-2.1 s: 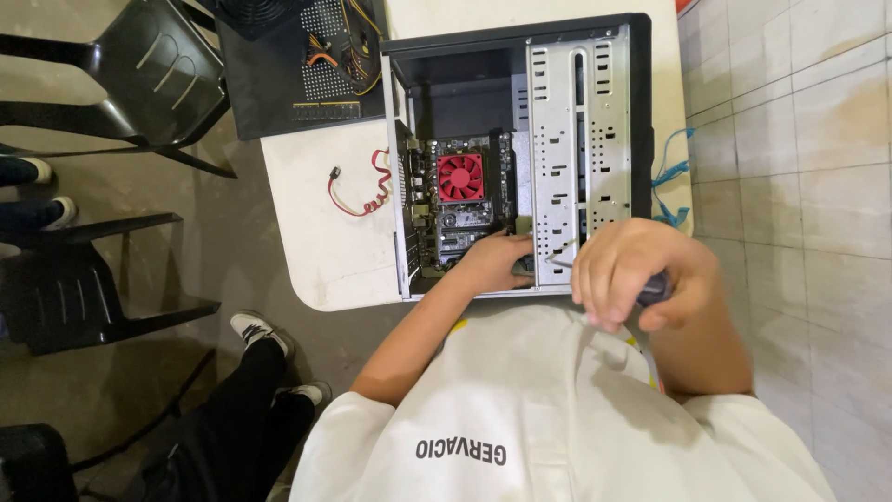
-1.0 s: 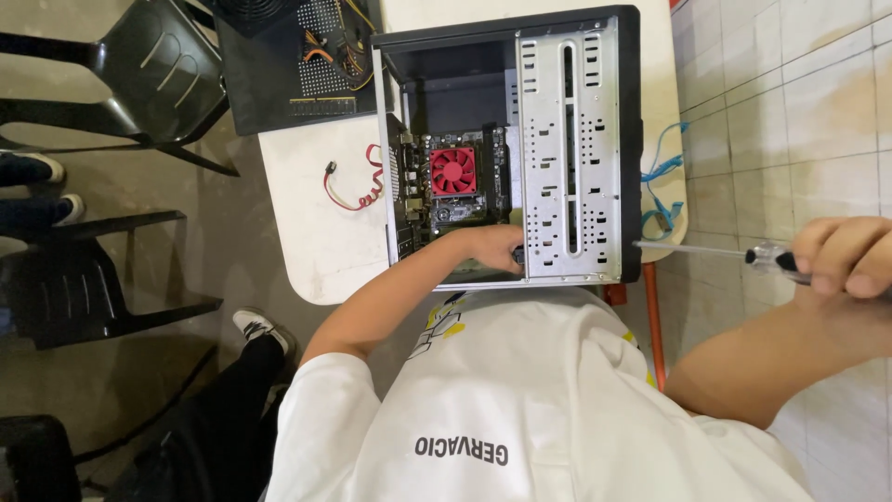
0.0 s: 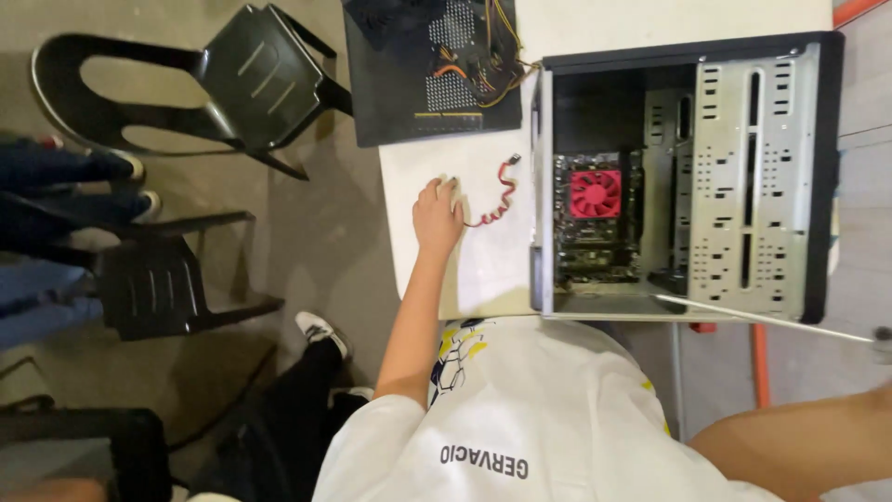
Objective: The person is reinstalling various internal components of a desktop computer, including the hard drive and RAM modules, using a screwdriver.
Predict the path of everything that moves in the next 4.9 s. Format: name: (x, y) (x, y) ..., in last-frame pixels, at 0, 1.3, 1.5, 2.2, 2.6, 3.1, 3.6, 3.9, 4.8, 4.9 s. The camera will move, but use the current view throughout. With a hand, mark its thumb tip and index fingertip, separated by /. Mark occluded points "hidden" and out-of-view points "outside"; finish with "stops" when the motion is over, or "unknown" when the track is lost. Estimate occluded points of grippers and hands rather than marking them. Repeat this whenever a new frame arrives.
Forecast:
screwdriver with black and clear handle: (815, 329) (452, 237) stops
curly red SATA cable: (500, 209) (442, 229) (462, 227) (471, 210) (498, 173) stops
left hand: (459, 204)/(452, 183) (353, 219)/(348, 214) (369, 224)/(365, 218) (426, 196)/(419, 197) (424, 177)/(418, 172) (421, 135)/(421, 109) (419, 135)/(422, 103) (411, 136)/(407, 94) (409, 126)/(402, 121) (405, 122)/(400, 122)
right hand: (869, 354)/(847, 331) (479, 226)/(499, 232) (475, 225)/(507, 225) (472, 246)/(509, 232) (454, 264)/(467, 232) (462, 295)/(462, 269) (457, 286)/(458, 261) (429, 244)/(427, 228) (462, 131)/(474, 123) (463, 128)/(475, 122)

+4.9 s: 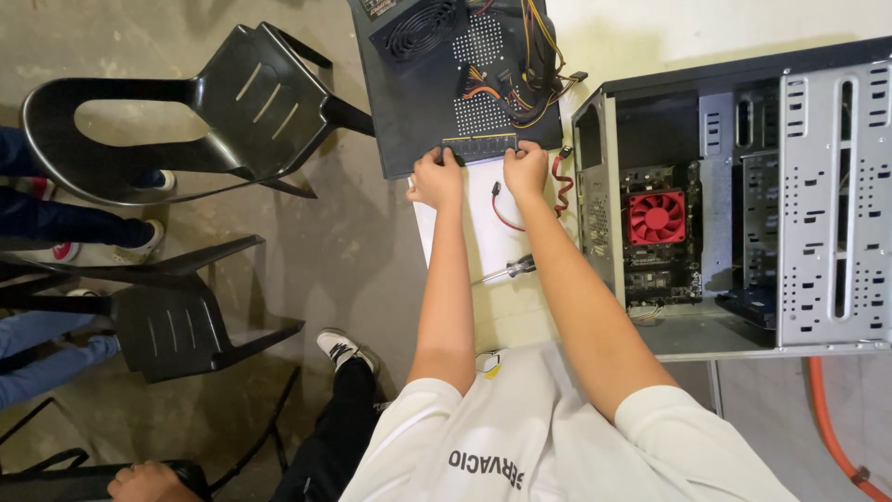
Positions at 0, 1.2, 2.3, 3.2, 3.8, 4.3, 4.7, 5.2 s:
black RAM stick: (479, 146) outside (709, 157) (697, 163) stops
left hand: (447, 152)/(440, 151) (712, 221)/(707, 208) (658, 132)/(679, 130) (654, 140)/(672, 140) (650, 137)/(668, 134) (662, 128)/(672, 130) (683, 133)/(681, 135) (685, 138)/(682, 139)
right hand: (509, 152)/(521, 144) outside (710, 169)/(713, 166) (707, 174)/(704, 177) (708, 175)/(703, 174) (694, 171)/(695, 173) (686, 189)/(695, 192) (707, 194)/(698, 198)

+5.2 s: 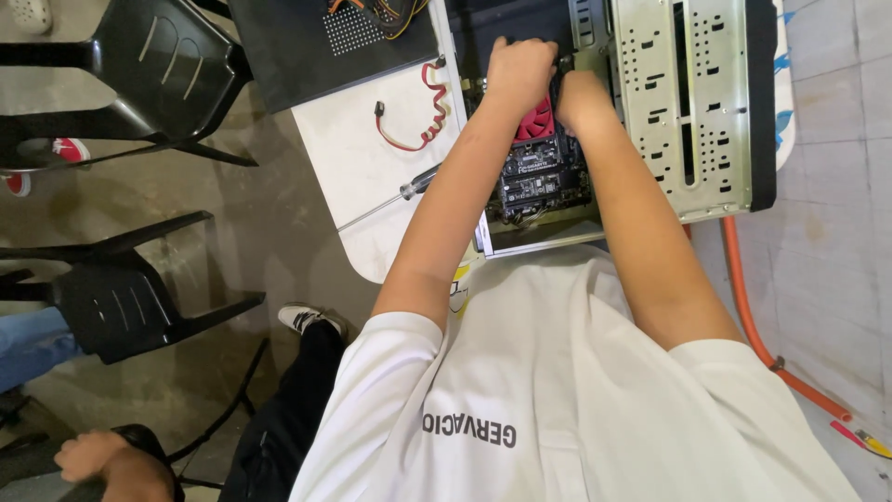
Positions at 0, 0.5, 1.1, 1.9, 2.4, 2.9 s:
black RAM stick: (556, 86) (562, 92) (566, 103) (561, 97) (559, 99) (564, 121)
left hand: (547, 66)/(545, 67) (546, 68)/(553, 65) (537, 69)/(551, 67) (566, 71)/(543, 68) (541, 31)/(542, 35) (546, 53)/(562, 53)
right hand: (578, 122)/(569, 127) (572, 115)/(566, 119) (562, 129)/(572, 124) (564, 132)/(570, 117) (573, 130)/(576, 117) (581, 102)/(577, 94)

